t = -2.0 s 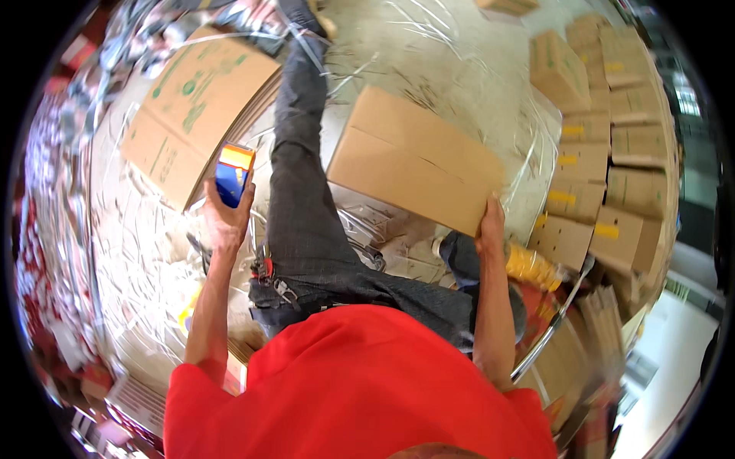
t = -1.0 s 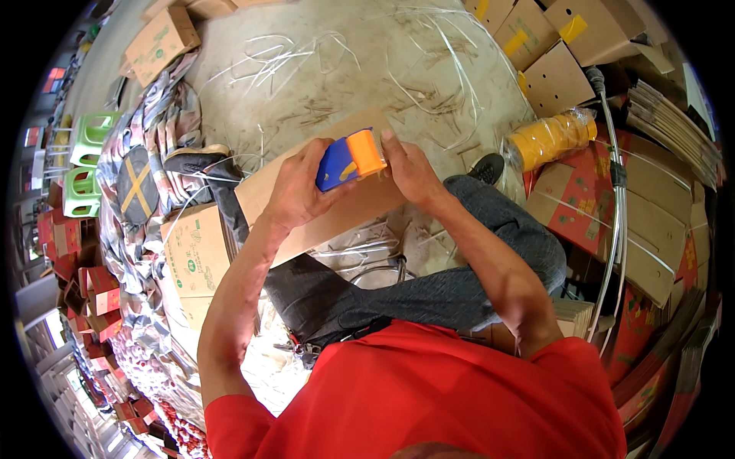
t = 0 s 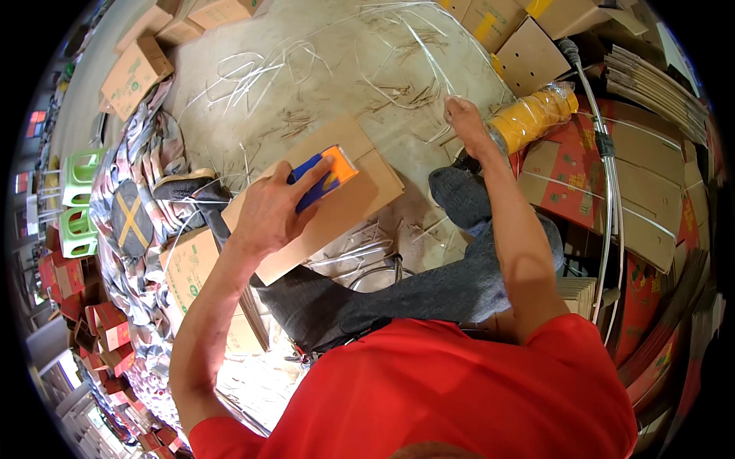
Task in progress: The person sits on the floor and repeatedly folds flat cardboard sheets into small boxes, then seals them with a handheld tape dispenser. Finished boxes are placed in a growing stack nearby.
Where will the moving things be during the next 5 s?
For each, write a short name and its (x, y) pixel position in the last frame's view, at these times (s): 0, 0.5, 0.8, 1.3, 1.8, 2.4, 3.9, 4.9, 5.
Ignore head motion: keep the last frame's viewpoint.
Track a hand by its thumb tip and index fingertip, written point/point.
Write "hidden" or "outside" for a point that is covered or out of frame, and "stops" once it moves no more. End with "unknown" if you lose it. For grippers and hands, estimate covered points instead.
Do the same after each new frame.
blue and orange tape dispenser: (323, 176) (327, 176) (331, 172) (338, 166) (341, 164) (337, 166) (221, 260) (296, 200) (298, 201)
brown cardboard box with green print: (315, 201) (315, 201) (315, 201) (320, 193) (331, 180) (315, 190) (293, 206) (365, 151) (363, 151)
left hand: (317, 203)/(331, 159) (317, 206)/(332, 162) (321, 201)/(336, 160) (326, 197)/(340, 160) (317, 196)/(341, 157) (329, 196)/(340, 163) (229, 264)/(235, 236) (308, 210)/(305, 191) (308, 209)/(307, 189)
right hand: (437, 96)/(441, 115) (438, 103)/(444, 121) (424, 120)/(428, 134) (379, 154)/(379, 165) (390, 138)/(393, 135) (358, 139)/(355, 138) (369, 137)/(376, 142) (458, 87)/(454, 97) (457, 85)/(454, 95)

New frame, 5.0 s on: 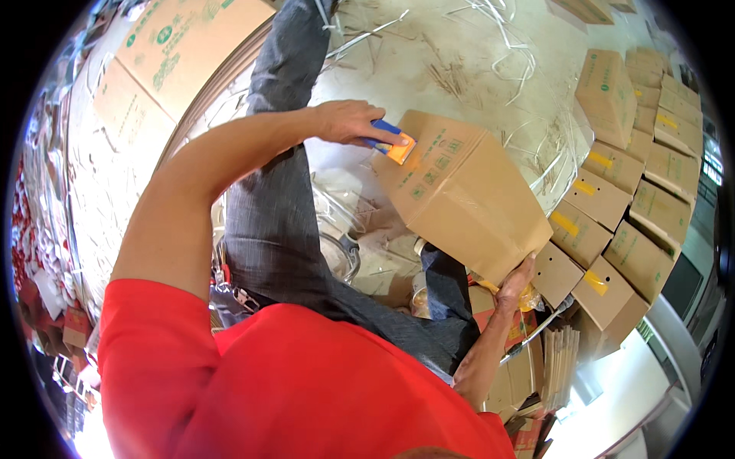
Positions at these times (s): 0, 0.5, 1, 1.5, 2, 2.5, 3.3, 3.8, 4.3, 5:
blue and orange tape dispenser: (388, 140) (395, 116) (411, 122) (401, 111) (390, 113) (216, 153) (214, 206) stops
brown cardboard box with green print: (464, 193) (469, 194) (470, 188) (470, 192) (477, 190) (479, 186) (487, 197) (472, 241) hidden hidden
left hand: (373, 144)/(407, 147) (389, 151)/(397, 146) (411, 119)/(403, 81) (408, 115)/(392, 81) (394, 112)/(378, 81) (227, 164)/(200, 140) (408, 142)/(395, 122) (443, 192)/(452, 172) unknown
right hand: (534, 254)/(521, 243) (534, 252)/(524, 242) (536, 246)/(525, 236) (538, 253)/(526, 242) (542, 254)/(530, 243) (541, 258)/(529, 247) (536, 268)/(526, 255) (521, 252)/(521, 247) (543, 256)/(547, 253) (484, 234)/(486, 222)

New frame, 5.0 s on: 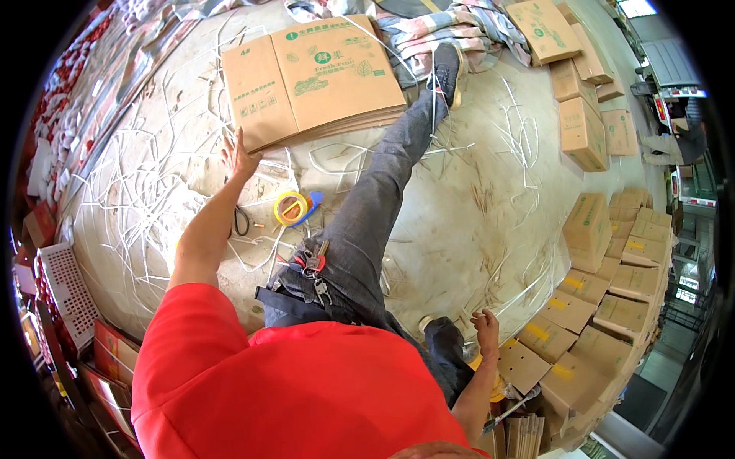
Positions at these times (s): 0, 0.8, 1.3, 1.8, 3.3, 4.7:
brown cardboard box with green print: (310, 78) (302, 72) (429, 31) (537, 293) (506, 319) (484, 262)
left hand: (255, 156)/(235, 127) (249, 150)/(258, 120) (285, 80)/(295, 61) (473, 237)/(483, 232) (456, 264)/(467, 255) (474, 265)/(486, 245)
right hand: (480, 312)/(481, 306) (471, 285)/(475, 280) (491, 278)/(496, 269) (554, 312)/(554, 308) (519, 334)/(513, 329) (521, 305)/(522, 300)

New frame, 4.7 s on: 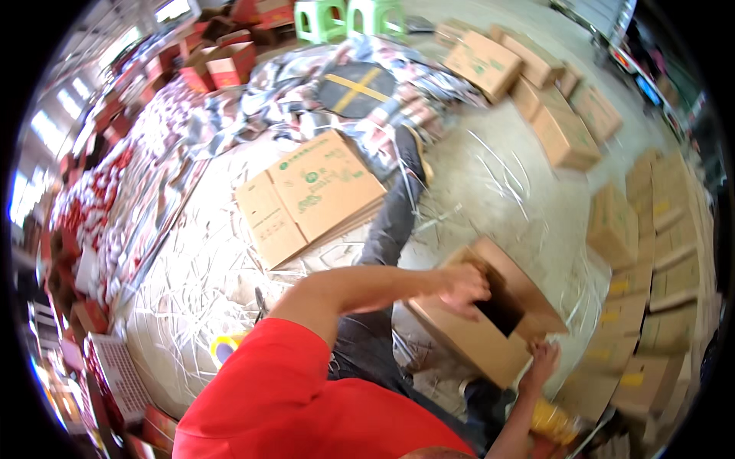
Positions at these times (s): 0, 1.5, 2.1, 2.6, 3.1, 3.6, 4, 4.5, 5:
blue and orange tape dispenser: (313, 312) (313, 312) hidden hidden hidden (318, 307) (342, 253) (514, 334) (514, 335)
brown cardboard box with green print: (487, 313) (478, 315) (467, 316) (461, 316) (473, 319) (476, 316) (457, 309) (440, 303) (452, 304)
left hand: (477, 319)/(485, 297) (531, 308)/(552, 290) (501, 331)/(521, 331) (498, 331)/(515, 328) (339, 289)/(337, 281) (321, 320)/(318, 305) (354, 271)/(338, 252) (481, 336)/(505, 311) (480, 335)/(506, 311)
right hand: (554, 343)/(558, 339) (516, 353)/(522, 343) (512, 355)/(525, 344) (519, 348)/(510, 348) (533, 349)/(522, 347) (539, 348)/(527, 345) (514, 345)/(505, 346) (506, 338)/(501, 335) (518, 335)/(488, 341)

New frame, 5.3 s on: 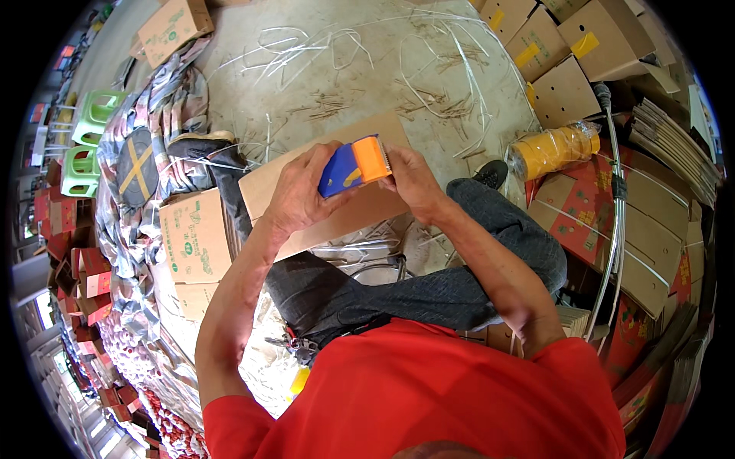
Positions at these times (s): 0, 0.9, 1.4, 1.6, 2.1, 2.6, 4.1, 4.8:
blue and orange tape dispenser: (354, 166) (368, 164) (377, 157) (378, 155) (388, 153) (377, 157) (227, 232) (273, 204)
brown cardboard box with green print: (326, 187) (326, 187) (326, 187) (334, 191) (326, 196) (329, 201) (348, 180) (413, 145)
left hand: (353, 192)/(341, 148) (344, 197)/(372, 153) (353, 189)/(376, 150) (359, 184)/(376, 150) (356, 185)/(379, 149) (353, 192)/(375, 154) (239, 238)/(250, 208) (302, 211)/(301, 178)
right hand: (385, 146)/(372, 170) (471, 121)/(474, 137) (443, 144)/(444, 158) (421, 155)/(420, 168) (406, 167)/(409, 168) (387, 133)/(378, 129) (407, 136)/(405, 152) (480, 98)/(474, 108)

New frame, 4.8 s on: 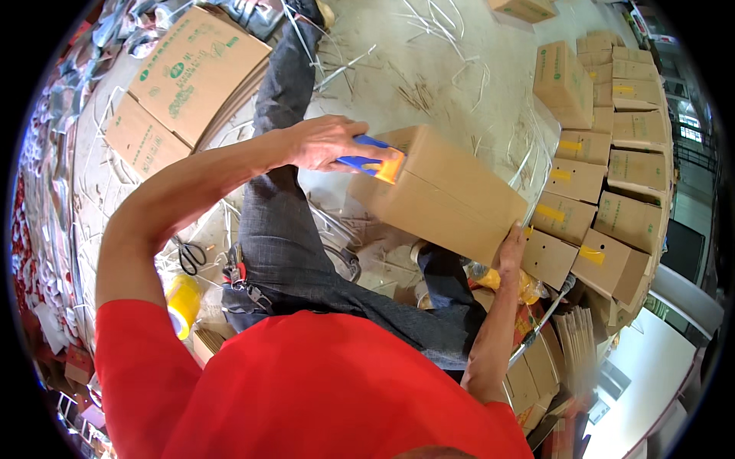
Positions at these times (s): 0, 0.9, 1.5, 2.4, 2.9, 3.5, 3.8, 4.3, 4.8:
blue and orange tape dispenser: (374, 158) (372, 151) (366, 131) (366, 141) (378, 133) (388, 128) (365, 135) (356, 150) (236, 119)
brown cardboard box with green print: (442, 194) (444, 198) (447, 192) (447, 193) (450, 195) (454, 194) (451, 193) (451, 195) (459, 194)
left hand: (353, 170)/(400, 157) (360, 155)/(383, 155) (380, 159)/(377, 155) (374, 141)/(360, 121) (379, 129)/(365, 110) (390, 129)/(373, 106) (369, 133)/(352, 114) (362, 147)/(343, 129) (242, 138)/(211, 108)
right hand: (518, 223)/(504, 220) (522, 230)/(510, 227) (523, 226)/(508, 225) (524, 226)/(510, 222) (524, 228)/(510, 222) (525, 229)/(509, 225) (526, 227)/(511, 223) (525, 228)/(511, 225) (532, 240)/(519, 234)

